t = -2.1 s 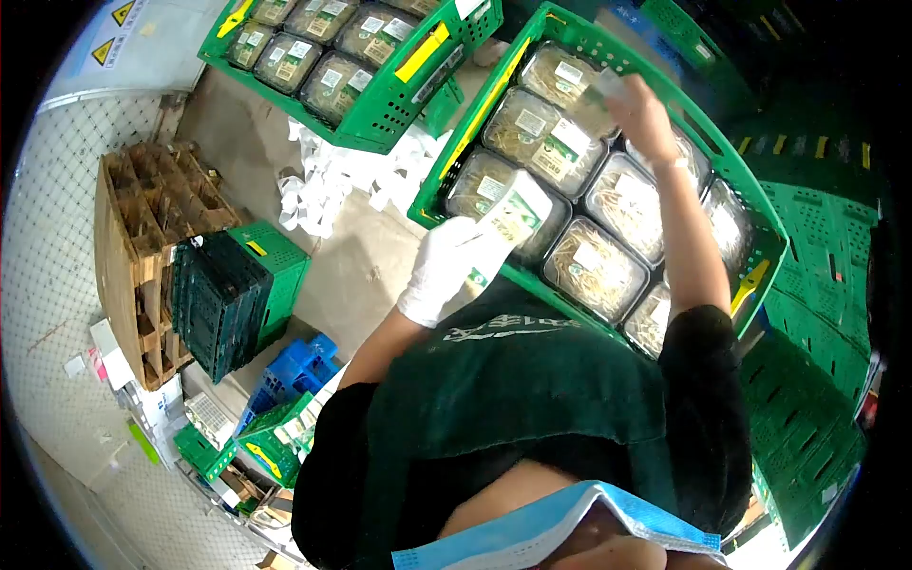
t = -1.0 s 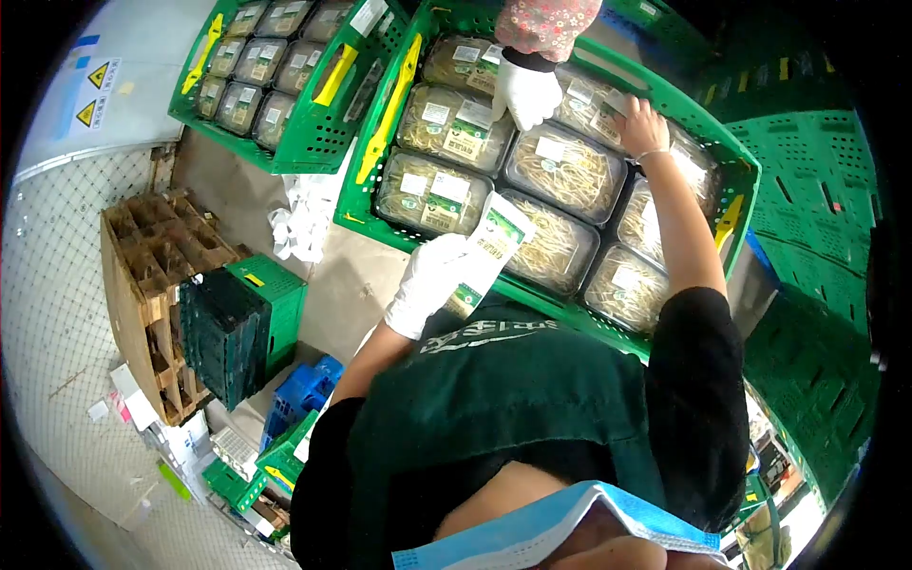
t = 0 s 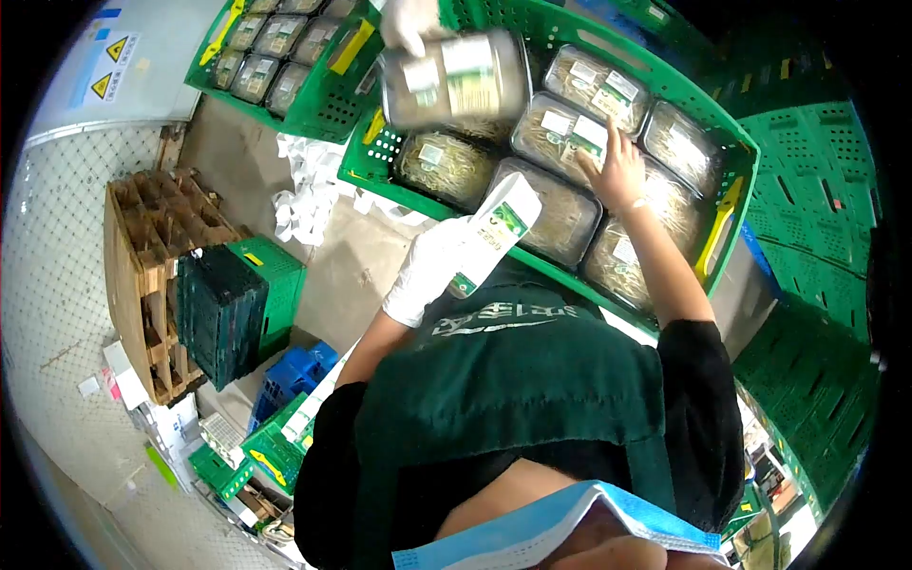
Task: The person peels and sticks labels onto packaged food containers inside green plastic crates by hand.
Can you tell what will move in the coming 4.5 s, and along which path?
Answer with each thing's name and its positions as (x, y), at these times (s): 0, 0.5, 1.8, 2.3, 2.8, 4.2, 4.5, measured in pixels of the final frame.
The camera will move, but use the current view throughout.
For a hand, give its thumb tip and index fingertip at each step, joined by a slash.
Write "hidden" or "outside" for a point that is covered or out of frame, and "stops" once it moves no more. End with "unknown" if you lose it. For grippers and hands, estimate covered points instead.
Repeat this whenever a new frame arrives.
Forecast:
long strip of labels on white backing: (492, 232) (505, 252) (541, 252) (587, 262) (554, 250) (471, 232) (433, 259)
green and white product label: hidden (539, 202) (577, 217) (577, 217) (577, 217) hidden hidden
green and white product label: hidden hidden hidden (604, 266) (676, 215) stops
left hand: (469, 240)/(472, 228) (494, 247)/(480, 251) (523, 253)/(525, 248) (587, 273)/(598, 258) (529, 254)/(536, 242) (450, 250)/(453, 239) (422, 263)/(429, 229)
right hand: (583, 155)/(610, 120) (565, 188)/(572, 180) (660, 271)/(661, 255) (598, 281)/(608, 277) (680, 215)/(692, 192) (660, 236)/(661, 227) (468, 233)/(470, 206)

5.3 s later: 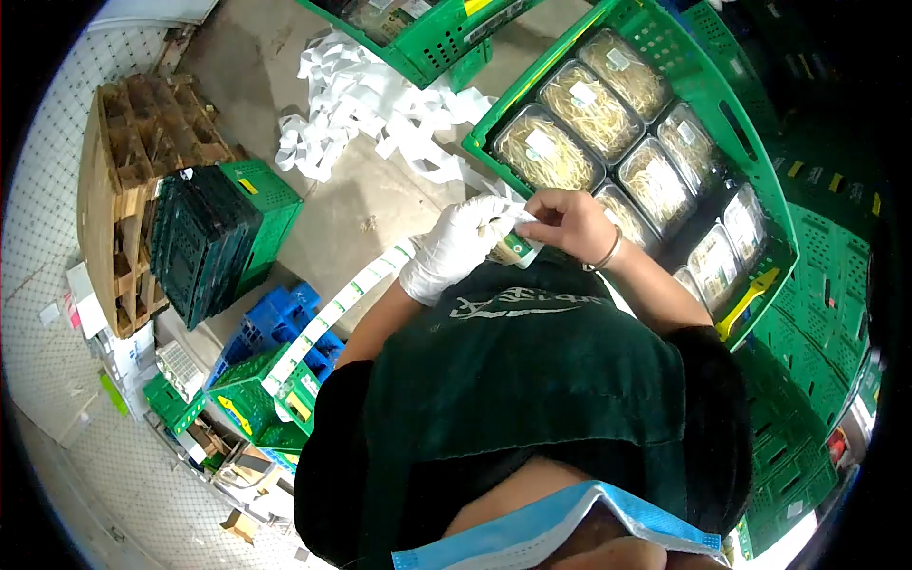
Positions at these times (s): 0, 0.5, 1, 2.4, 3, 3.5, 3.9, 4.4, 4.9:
long strip of labels on white backing: (510, 239) (523, 224) (524, 250) (527, 210) (574, 209) (520, 195) (593, 234) (612, 236) (629, 274)
green and white product label: (520, 235) (534, 219) (532, 235) (567, 167) stops
green and white product label: hidden hidden hidden hidden (589, 177) (639, 83) stops
green and white product label: hidden hidden hidden hidden hidden hidden (621, 210) (713, 162) (704, 165)
left hand: (511, 223)/(515, 215) (524, 223)/(531, 214) (536, 236)/(538, 225) (505, 225)/(507, 217) (568, 202)/(561, 203) (514, 220)/(515, 205) (588, 232)/(583, 211) (600, 242)/(597, 232) (619, 270)/(622, 248)
right hand: (523, 238)/(533, 226) (536, 234)/(550, 222) (541, 253)/(544, 242) (602, 122)/(618, 103) (621, 175)/(620, 168) (616, 107)/(633, 85) (634, 224)/(626, 214) (714, 160)/(725, 148) (666, 268)/(668, 254)

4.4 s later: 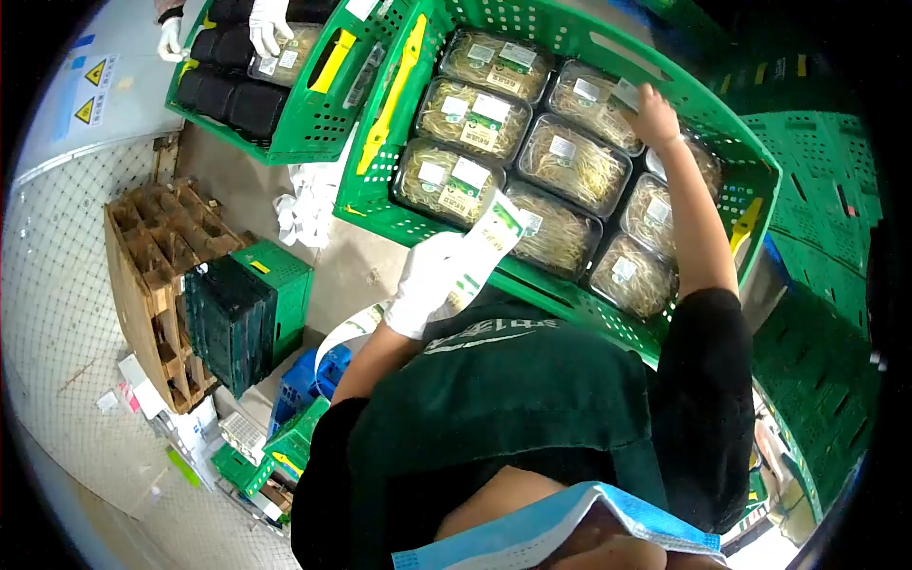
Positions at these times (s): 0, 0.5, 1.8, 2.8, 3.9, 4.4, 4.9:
long strip of labels on white backing: (484, 245) (496, 281) (503, 302) (476, 289) (478, 282) (566, 322) (514, 277)
green and white product label: hidden (521, 250) (594, 176) stops
green and white product label: hidden hidden (570, 227) (566, 238) (559, 242) stops
green and white product label: hidden hidden hidden hidden hidden (600, 325) (645, 295)
left hand: (467, 257)/(468, 247) (485, 280)/(490, 255) (488, 310)/(484, 301) (457, 306)/(459, 288) (458, 296)/(461, 280) (575, 307)/(579, 291) (490, 284)/(495, 275)
right hand: (621, 104)/(628, 83) (539, 261)/(537, 244) (596, 211)/(606, 205) (567, 222)/(553, 206) (552, 243)/(559, 216) (602, 311)/(609, 301) (655, 284)/(658, 271)

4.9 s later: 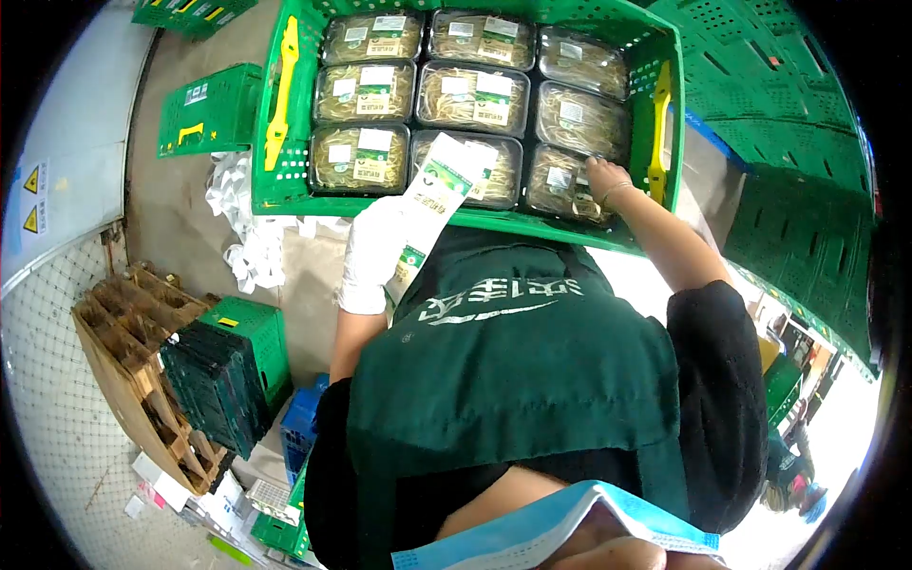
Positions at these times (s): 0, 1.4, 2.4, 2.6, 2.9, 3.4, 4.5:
long strip of labels on white backing: (432, 202) (461, 202) (385, 232) (388, 229) (362, 208) (197, 328) (100, 229)
green and white product label: hidden hidden hidden hidden hidden (215, 300) (102, 176)
left hand: (408, 216)/(412, 208) (431, 212)/(436, 198) (373, 256)/(376, 253) (370, 250)/(375, 248) (344, 237)/(346, 223) (201, 349)/(192, 322) (98, 236)/(99, 232)
right hand: (596, 181)/(594, 168) (576, 127)/(590, 89) (595, 63)/(600, 41) (588, 75)/(598, 47) (592, 130)/(597, 106) (205, 316)/(209, 305) (88, 172)/(91, 165)

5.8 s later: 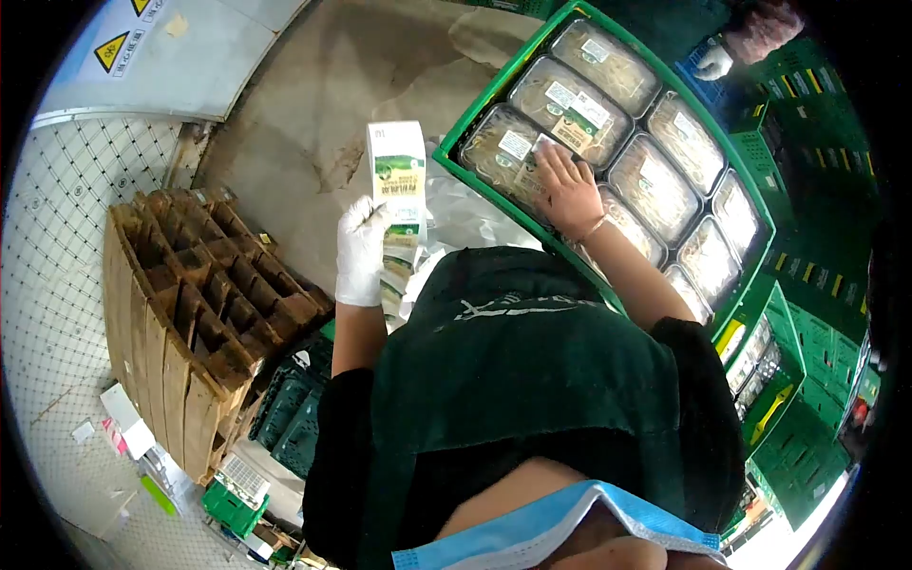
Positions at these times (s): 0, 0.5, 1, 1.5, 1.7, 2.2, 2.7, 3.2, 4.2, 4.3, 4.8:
long strip of labels on white backing: (398, 192) (534, 242) (522, 221) (561, 227) (599, 250) (608, 254) (635, 298) (589, 319) (559, 349) (568, 348) (642, 362)
green and white product label: hidden (551, 223) (630, 69) (633, 76) (633, 76) (633, 76) (633, 76) hidden hidden hidden hidden
green and white product label: hidden hidden hidden (574, 216) (621, 222) (701, 161) stops
green and white product label: hidden hidden hidden hidden hidden hidden (676, 232) (676, 207) stops
green and white product label: hidden hidden hidden hidden hidden hidden hidden (601, 278) (629, 255) stops
green and white product label: hidden hidden hidden hidden hidden hidden hidden hidden (587, 335) (586, 341) (647, 360)
left hand: (389, 206)/(396, 204) (542, 238)/(550, 213) (507, 228)/(506, 221) (564, 224)/(568, 208) (605, 240)/(582, 239) (595, 267)/(595, 244) (632, 303)/(625, 301) (577, 316)/(580, 302) (556, 345)/(566, 323) (572, 349)/(582, 332) (657, 340)/(663, 323)
right hand: (537, 194)/(540, 153) (565, 236)/(569, 228) (632, 68)/(644, 52) (595, 222)/(594, 209) (650, 217)/(649, 215) (687, 183)/(696, 167) (699, 234)/(702, 224) (629, 306)/(637, 271) (598, 347)/(609, 332) (590, 357)/(595, 346) (652, 382)/(655, 358)

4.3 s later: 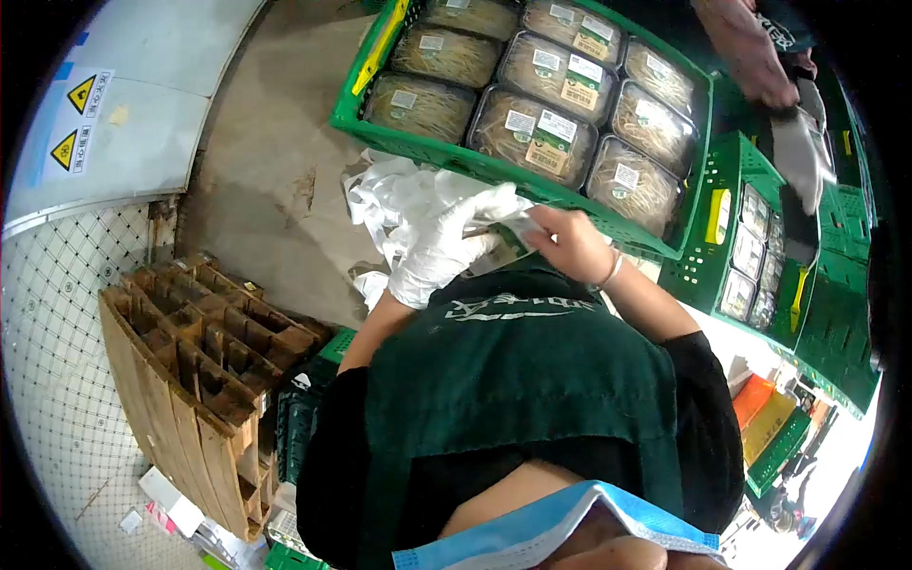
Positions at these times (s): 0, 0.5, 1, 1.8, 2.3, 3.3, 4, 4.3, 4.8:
long strip of labels on white backing: (499, 235) (595, 223) (620, 218) (637, 237) (640, 222) (601, 222) (605, 226) (537, 219) (354, 214)
green and white product label: (519, 222) (602, 220) (714, 165) (657, 195) (657, 195) (657, 195) (657, 195) (657, 195) hidden
green and white product label: hidden hidden hidden (648, 217) (684, 139) (666, 129) stops
green and white product label: hidden hidden hidden hidden hidden (604, 205) (604, 217) (543, 204) (426, 114)
left hand: (502, 232)/(509, 213) (600, 191)/(597, 170) (612, 231)/(610, 225) (624, 236)/(624, 220) (631, 232)/(626, 223) (597, 231)/(588, 223) (603, 223)/(606, 198) (542, 196)/(544, 195) (347, 230)/(354, 218)
right hand: (530, 237)/(532, 224) (620, 243)/(614, 218) (730, 165)/(729, 158) (680, 222)/(675, 208) (696, 142)/(700, 124) (684, 89)/(685, 71) (658, 134)/(663, 110) (552, 204)/(549, 188) (431, 108)/(434, 78)

